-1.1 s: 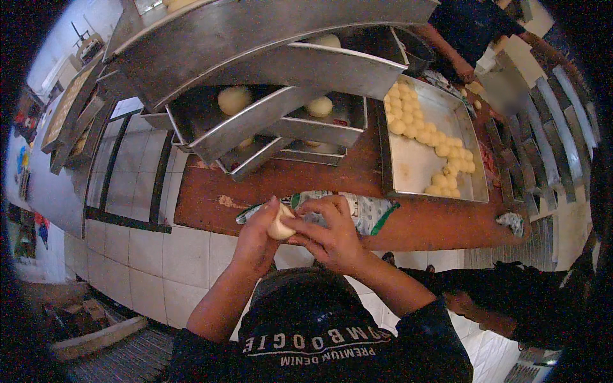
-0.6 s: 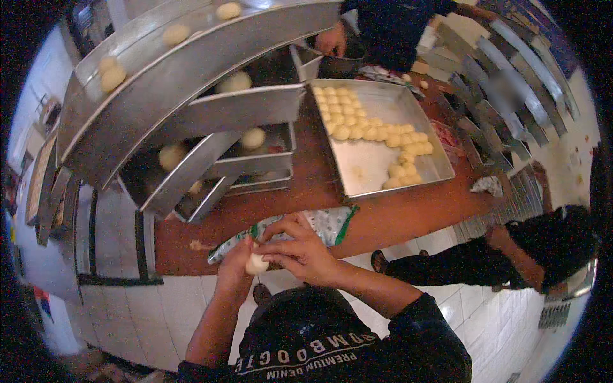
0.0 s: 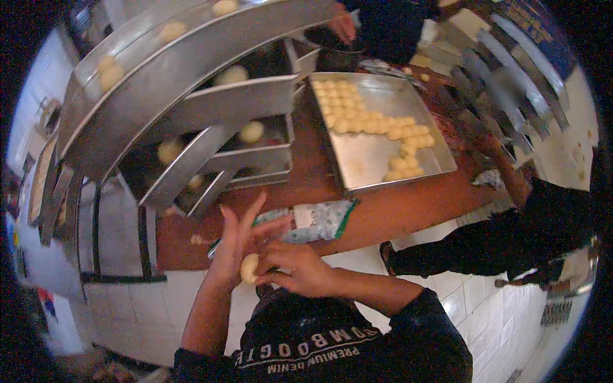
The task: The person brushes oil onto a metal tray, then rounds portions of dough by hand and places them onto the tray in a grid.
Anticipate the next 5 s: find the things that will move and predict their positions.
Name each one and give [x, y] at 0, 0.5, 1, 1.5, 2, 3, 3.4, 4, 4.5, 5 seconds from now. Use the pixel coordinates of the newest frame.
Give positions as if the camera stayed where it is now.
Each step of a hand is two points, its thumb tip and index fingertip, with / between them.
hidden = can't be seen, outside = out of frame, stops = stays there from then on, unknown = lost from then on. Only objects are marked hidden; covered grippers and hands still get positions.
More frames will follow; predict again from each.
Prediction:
pale dough ball: [251, 268] [244, 244] [292, 236] outside [147, 21] stops
pale dough ball: hidden hidden hidden hidden hidden [317, 175] [191, 283] [201, 270] [222, 279] [212, 250]
white and green filling bag: [302, 223] [302, 223] [302, 223] [302, 223] [302, 223] [302, 223] [302, 223] [275, 229] [279, 229] [295, 222]
left hand: [231, 213]/[266, 205] [267, 240]/[250, 224] [240, 248]/[226, 241] [209, 240]/[194, 240] [208, 244]/[193, 243] [237, 258]/[225, 241] [198, 283]/[195, 276] [206, 266]/[194, 257] [202, 280]/[214, 270] [221, 263]/[210, 244]
right hand: [263, 277]/[261, 268] [268, 240]/[259, 230] [267, 266]/[215, 253] outside unknown

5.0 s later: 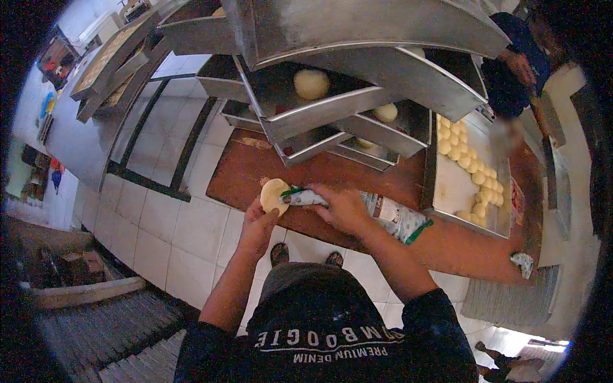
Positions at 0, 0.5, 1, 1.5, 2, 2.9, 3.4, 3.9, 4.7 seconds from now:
pale dough ball: [275, 196] [271, 189] [284, 206] [313, 219] [326, 216] [317, 230] [315, 214] [328, 215] outside
left hand: [279, 213]/[276, 189] [274, 207]/[272, 183] [286, 230]/[278, 193] [310, 190]/[321, 196] [318, 190]/[331, 194] [323, 197]/[330, 210] [347, 233]/[342, 188] [339, 216]/[328, 201] [268, 186]/[251, 172]
right hand: [314, 211]/[315, 191] [311, 197]/[307, 181] [295, 219]/[287, 185] [328, 233]/[328, 219] [341, 224]/[340, 212] [336, 234]/[337, 219] [339, 209]/[328, 209] [329, 245]/[313, 216] unknown

